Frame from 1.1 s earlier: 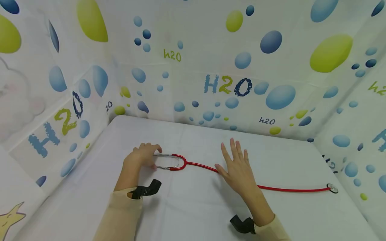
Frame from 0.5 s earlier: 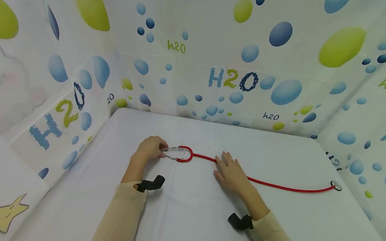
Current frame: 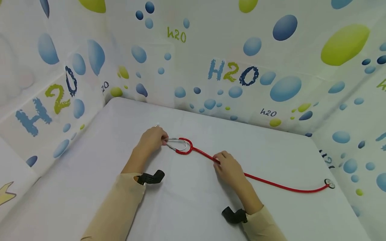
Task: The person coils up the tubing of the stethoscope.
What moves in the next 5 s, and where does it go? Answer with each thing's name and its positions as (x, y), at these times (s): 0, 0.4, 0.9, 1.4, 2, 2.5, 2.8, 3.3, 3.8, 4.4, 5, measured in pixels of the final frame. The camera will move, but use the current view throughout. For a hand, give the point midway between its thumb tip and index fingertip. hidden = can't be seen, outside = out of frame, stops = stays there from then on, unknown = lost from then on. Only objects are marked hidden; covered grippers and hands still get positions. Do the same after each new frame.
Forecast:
red stethoscope: (211, 158) (212, 155) (218, 146) (226, 127) (220, 138) (221, 145) (222, 151) (231, 164) (237, 165) (241, 159) (236, 146)
left hand: (162, 143) (164, 140) (170, 138) (188, 131) (195, 132) (197, 139) (199, 142) (211, 153) (217, 153) (218, 148) (212, 139)
right hand: (210, 162) (214, 159) (224, 150) (230, 142) (207, 157) (208, 167) (212, 163) (229, 158) (237, 151) (238, 144) (227, 149)

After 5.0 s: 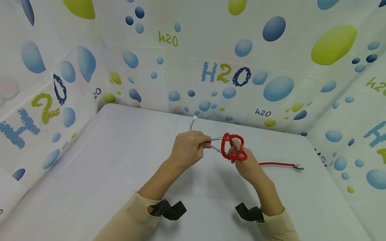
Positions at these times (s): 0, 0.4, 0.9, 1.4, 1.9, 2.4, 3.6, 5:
red stethoscope: (231, 147) (225, 143) (219, 143) (216, 145) (215, 150) (220, 157) (236, 175) (225, 139)
left hand: (207, 142) (201, 138) (198, 137) (195, 140) (194, 145) (200, 154) (220, 167) (204, 134)
right hand: (222, 151) (213, 160) (210, 166) (209, 171) (213, 172) (223, 169) (225, 160) (217, 161)

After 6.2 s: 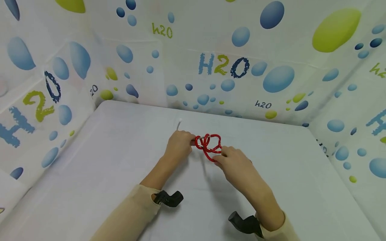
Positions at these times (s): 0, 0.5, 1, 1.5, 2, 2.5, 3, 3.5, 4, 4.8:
red stethoscope: (207, 144) (222, 164) (230, 170) (230, 157) (220, 137) (214, 130) (209, 130) (206, 130) (208, 135) (215, 143)
left hand: (190, 142) (206, 156) (215, 158) (213, 148) (200, 130) (193, 125) (189, 126) (185, 128) (189, 133) (198, 140)
right hand: (210, 165) (218, 158) (222, 154) (226, 144) (222, 143) (212, 144) (205, 152) (201, 157) (204, 150) (215, 144)

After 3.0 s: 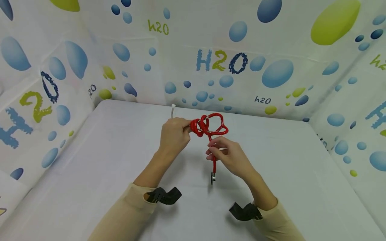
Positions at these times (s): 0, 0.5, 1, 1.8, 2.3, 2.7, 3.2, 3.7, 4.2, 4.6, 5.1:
red stethoscope: (207, 127) (204, 127) (207, 133) (214, 140) (215, 140) (214, 138) (214, 137) (215, 138) (216, 137) (218, 135) (216, 134)
left hand: (187, 124) (184, 126) (188, 131) (196, 138) stops
right hand: (204, 149) (200, 155) (203, 147) (213, 141) (217, 141) (214, 144) (207, 148) (208, 149) (210, 149) (215, 147) (213, 145)

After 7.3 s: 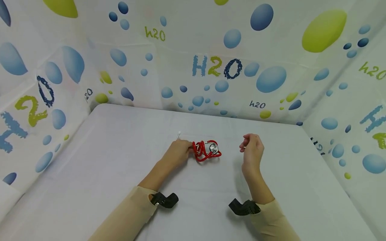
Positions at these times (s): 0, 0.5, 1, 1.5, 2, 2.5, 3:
left hand: (189, 150) (188, 152) (183, 151) (183, 151) stops
right hand: (243, 136) (238, 137) (234, 139) (232, 138) (229, 140) stops

